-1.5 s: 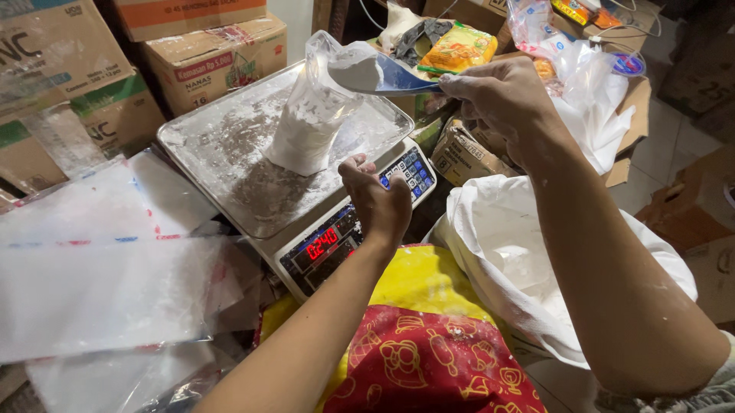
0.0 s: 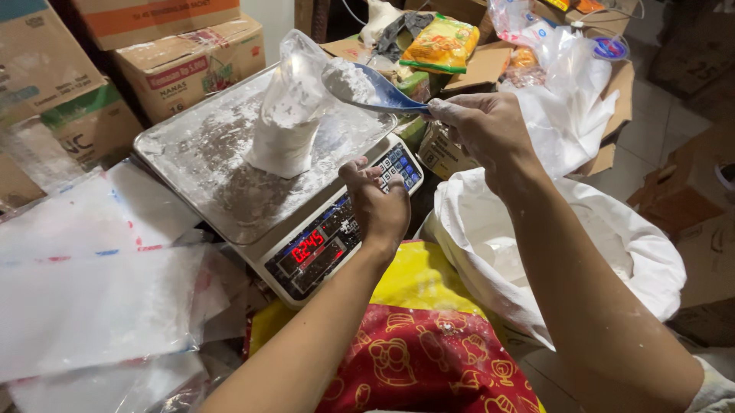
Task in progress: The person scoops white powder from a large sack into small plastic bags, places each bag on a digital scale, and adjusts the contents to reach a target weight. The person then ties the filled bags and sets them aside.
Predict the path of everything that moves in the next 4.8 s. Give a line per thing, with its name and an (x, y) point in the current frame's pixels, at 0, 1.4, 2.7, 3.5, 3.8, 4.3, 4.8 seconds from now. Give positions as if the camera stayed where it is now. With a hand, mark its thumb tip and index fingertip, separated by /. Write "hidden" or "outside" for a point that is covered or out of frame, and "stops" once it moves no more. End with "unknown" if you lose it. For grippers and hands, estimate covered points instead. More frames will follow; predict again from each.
blue plastic scoop: (370, 91) (589, 232) hidden hidden hidden hidden hidden
small plastic bag of white powder: (287, 120) (287, 120) (287, 120) (290, 131) (285, 121) (277, 142) (292, 151)
left hand: (395, 180)/(364, 161) (526, 207)/(512, 177) (374, 133)/(364, 116) (276, 59)/(280, 62) (225, 22)/(227, 25) (244, 48)/(245, 53) (304, 124)/(278, 98)
right hand: (434, 104)/(431, 117) (618, 261)/(614, 259) (427, 125)/(423, 122) (326, 75)/(327, 71) (340, 44)/(323, 30) (267, 122)/(270, 96) (268, 70)/(258, 64)

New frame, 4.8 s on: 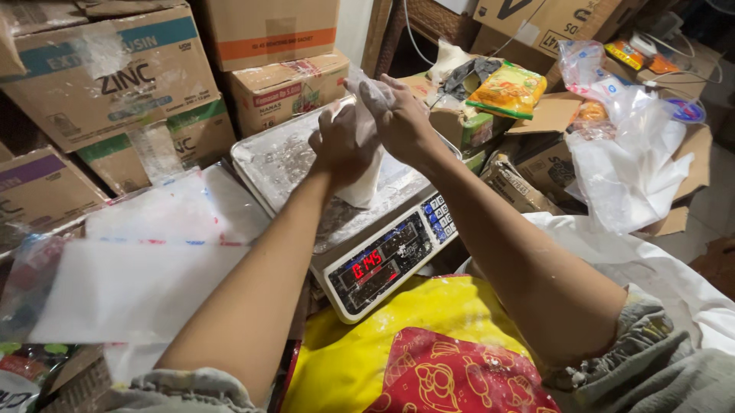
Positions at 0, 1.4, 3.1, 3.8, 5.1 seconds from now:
small plastic bag of white powder: (363, 161) (376, 280) (678, 224) (427, 242) (414, 296)
left hand: (381, 137)/(360, 113) (456, 235)/(440, 252) unknown
right hand: (365, 88)/(355, 83) (552, 173)/(561, 202) (615, 165)/(624, 161) (466, 198)/(454, 208) (428, 265)/(417, 257)

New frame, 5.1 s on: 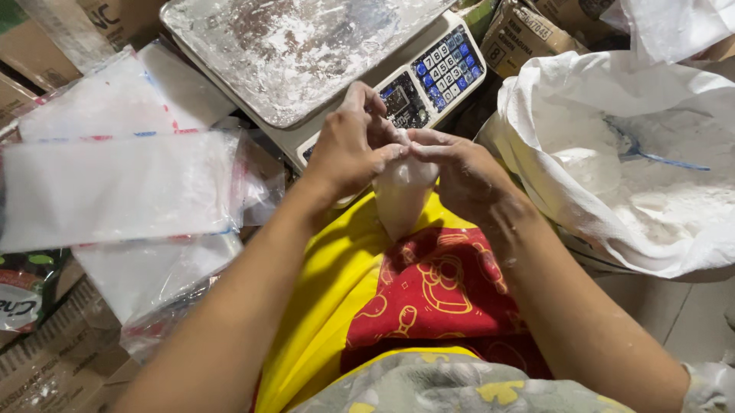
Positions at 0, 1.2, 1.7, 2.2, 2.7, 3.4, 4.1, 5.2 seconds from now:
small plastic bag of white powder: (403, 189) (419, 190) (422, 196) (457, 183) (500, 167) (684, 333) outside outside
left hand: (397, 146)/(377, 110) (409, 146)/(424, 113) (419, 173)/(428, 161) (443, 165)/(449, 155) (547, 78)/(553, 100) outside/(731, 252) outside (679, 344)/(682, 333)
right hand: (414, 147)/(401, 141) (427, 143)/(432, 149) (434, 146)/(433, 166) (463, 134)/(478, 149) (585, 122)/(583, 105) (731, 334)/(683, 295) outside outside

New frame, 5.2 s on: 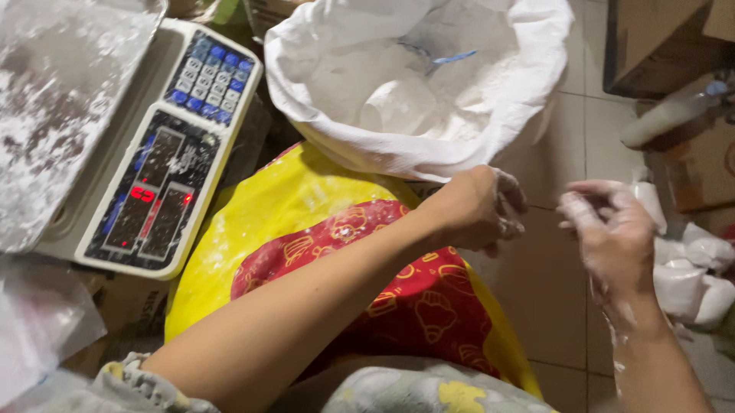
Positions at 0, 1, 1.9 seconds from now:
left hand: (512, 230)/(515, 217) (143, 303)/(147, 276) (55, 338)/(86, 326)
right hand: (574, 200)/(574, 189) (164, 297)/(173, 304) (155, 231)/(163, 244)

